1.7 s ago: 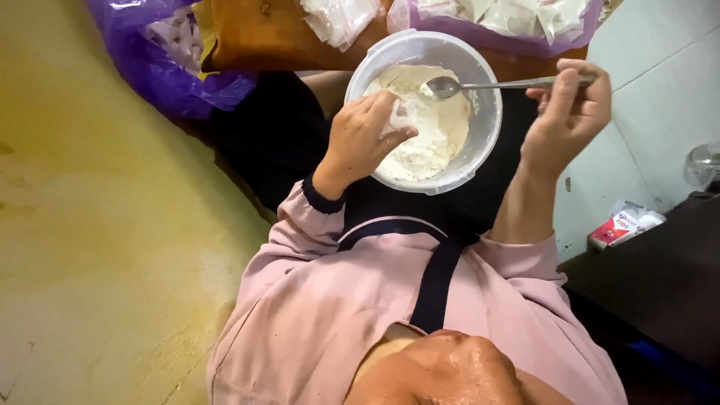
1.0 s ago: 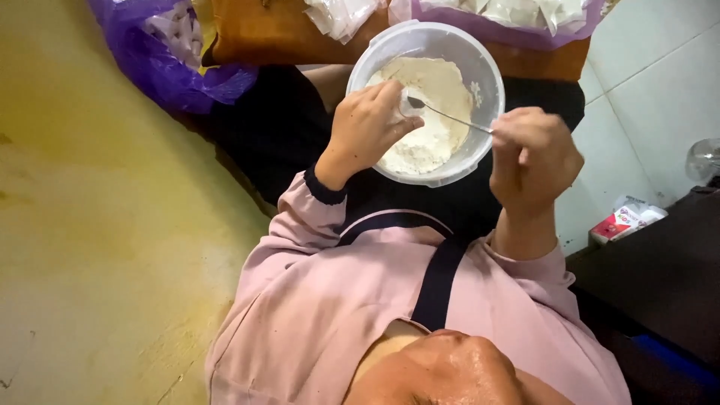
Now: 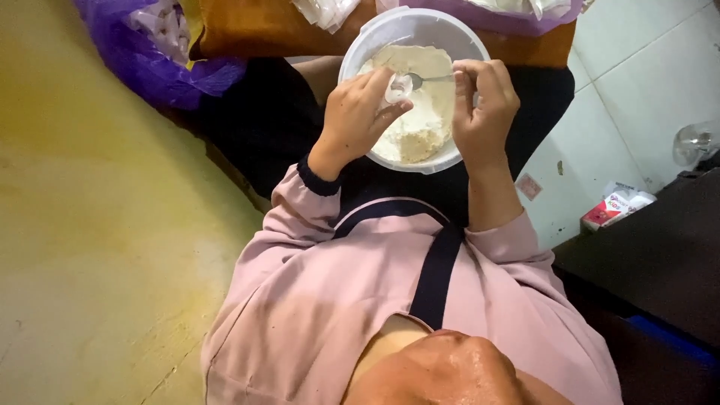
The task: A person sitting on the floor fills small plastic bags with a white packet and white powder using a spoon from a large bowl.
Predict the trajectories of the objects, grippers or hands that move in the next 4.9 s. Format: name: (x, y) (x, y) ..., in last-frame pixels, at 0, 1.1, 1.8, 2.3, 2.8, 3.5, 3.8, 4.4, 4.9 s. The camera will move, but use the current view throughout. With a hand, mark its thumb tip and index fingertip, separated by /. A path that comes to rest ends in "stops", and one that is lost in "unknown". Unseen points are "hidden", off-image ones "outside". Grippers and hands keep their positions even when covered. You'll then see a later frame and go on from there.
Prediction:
long metal spoon: (441, 78) (443, 83) (438, 95) (439, 98) (445, 97) (517, 71) (511, 75) (498, 88) (443, 77)
right hand: (457, 71)/(455, 70) (455, 74)/(448, 75) (456, 76)/(449, 77) (462, 76)/(452, 81) (477, 73)/(464, 78) (588, 57)/(575, 55) (586, 58)/(579, 54) (562, 115)/(556, 108) (472, 71)/(462, 67)

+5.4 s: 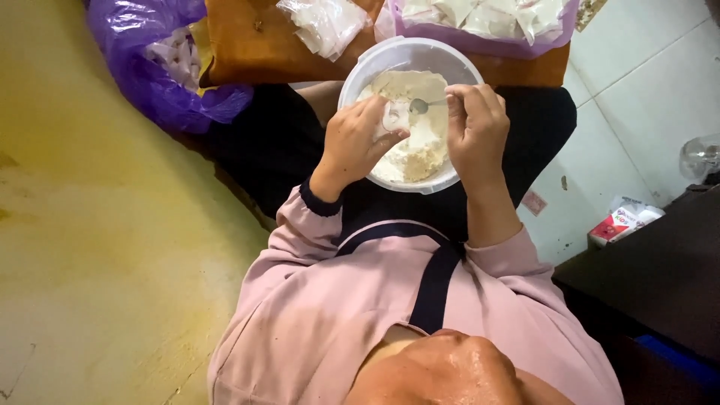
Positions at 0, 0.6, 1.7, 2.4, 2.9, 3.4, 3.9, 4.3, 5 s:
long metal spoon: (440, 102) (429, 118) (434, 113) (433, 113) (433, 113) (434, 113) (441, 113) (486, 100) (497, 99)
right hand: (451, 93)/(445, 94) (442, 98)/(441, 98) (460, 93)/(452, 96) (463, 92)/(453, 95) (461, 91)/(453, 96) (464, 92)/(453, 96) (479, 95)/(468, 98) (537, 85)/(530, 81) (561, 84)/(555, 82)

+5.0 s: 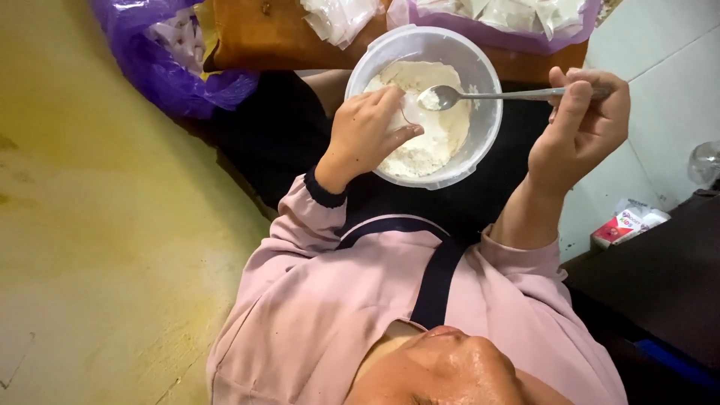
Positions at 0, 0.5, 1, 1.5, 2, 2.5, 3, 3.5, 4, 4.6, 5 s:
long metal spoon: (512, 96) (456, 130) (468, 95) (446, 99) (447, 101) (436, 114) (443, 111) (444, 110) (446, 110) (447, 109) (485, 94)
right hand: (581, 82)/(574, 80) (492, 135)/(483, 130) (503, 99)/(496, 92) (467, 89)/(460, 90) (459, 90)/(452, 93) (456, 93)/(452, 97) (470, 89)/(462, 93) (477, 88)/(465, 94) (480, 89)/(467, 93) (480, 88)/(469, 92) (534, 80)/(526, 75)

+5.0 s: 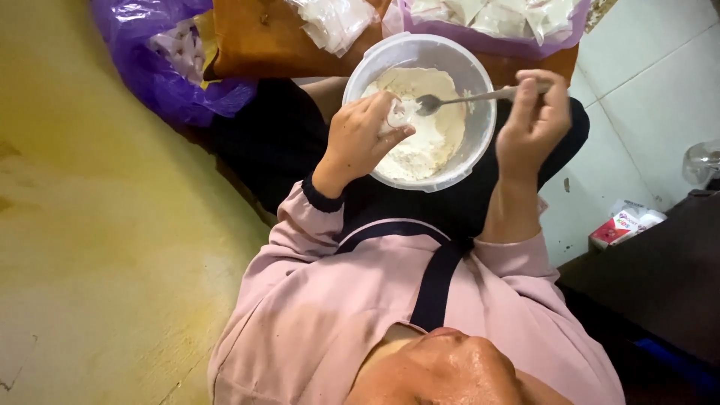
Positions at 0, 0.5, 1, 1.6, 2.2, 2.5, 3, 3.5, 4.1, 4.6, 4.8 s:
long metal spoon: (479, 97) (509, 99) (462, 133) (444, 95) (443, 102) (436, 115) (437, 115) (444, 110) (446, 110) (448, 108) (456, 106)
left hand: (413, 128)/(392, 104) (415, 132)/(394, 100) (416, 130)/(393, 99) (404, 115)/(392, 89) (411, 123)/(394, 94) (410, 125)/(395, 95) (410, 124)/(396, 93) (411, 127)/(395, 96) stops
right hand: (528, 82)/(519, 77) (582, 88)/(572, 83) (500, 146)/(496, 145) (468, 92)/(465, 87) (458, 95)/(454, 91) (449, 94)/(447, 99) (460, 92)/(453, 98) (475, 88)/(464, 94) (478, 88)/(466, 93) (482, 88)/(470, 94) (496, 90)/(483, 93)

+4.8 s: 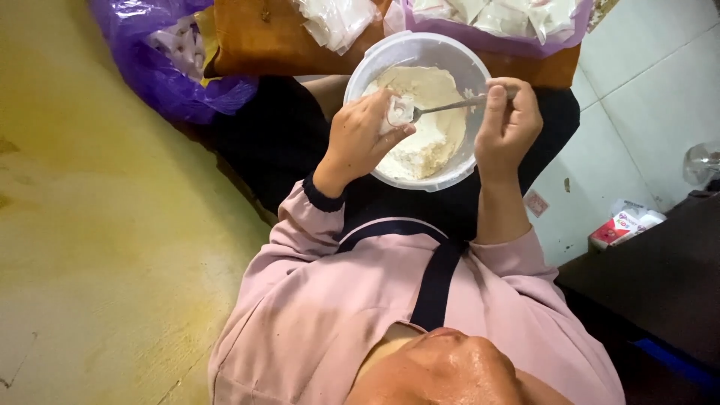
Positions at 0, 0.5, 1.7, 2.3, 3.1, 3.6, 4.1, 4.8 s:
long metal spoon: (459, 105) (512, 88) (457, 134) (442, 98) (433, 115) stops
right hand: (500, 88)/(486, 91) (580, 78)/(569, 71) (499, 148)/(488, 137) (467, 90)/(458, 88) (441, 98)/(441, 101) (451, 94)/(446, 99) (454, 93)/(449, 97) (458, 91)/(451, 97)

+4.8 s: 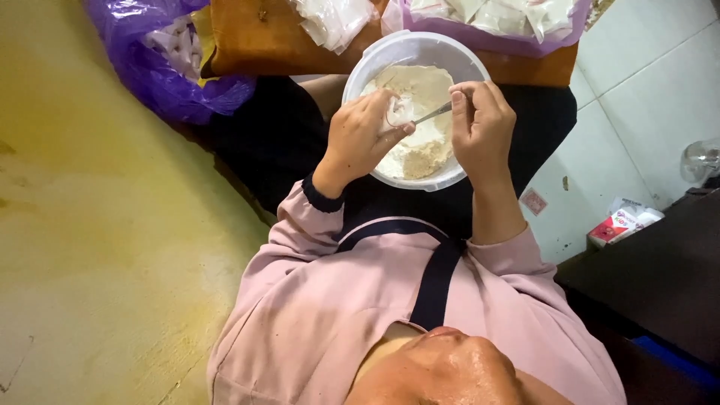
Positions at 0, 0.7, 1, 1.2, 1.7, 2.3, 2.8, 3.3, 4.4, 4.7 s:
long metal spoon: (436, 111) (439, 110) (442, 108) (460, 101) (511, 84) (494, 105) (455, 136) (463, 96) (434, 117) (433, 119)
left hand: (412, 126)/(395, 99) (412, 126)/(396, 101) (411, 126)/(395, 100) (412, 127)/(394, 102) (415, 126)/(394, 95) (414, 129)/(394, 99) (415, 126)/(396, 100) (404, 113)/(395, 93) (410, 120)/(398, 95) (413, 122)/(395, 97)
right hand: (458, 89)/(451, 95) (464, 89)/(457, 93) (471, 87)/(460, 91) (500, 87)/(487, 87) (572, 78)/(559, 74) (574, 98)/(562, 91) (490, 154)/(481, 140) (496, 101)/(487, 92) (449, 95)/(447, 100) (454, 95)/(449, 101)

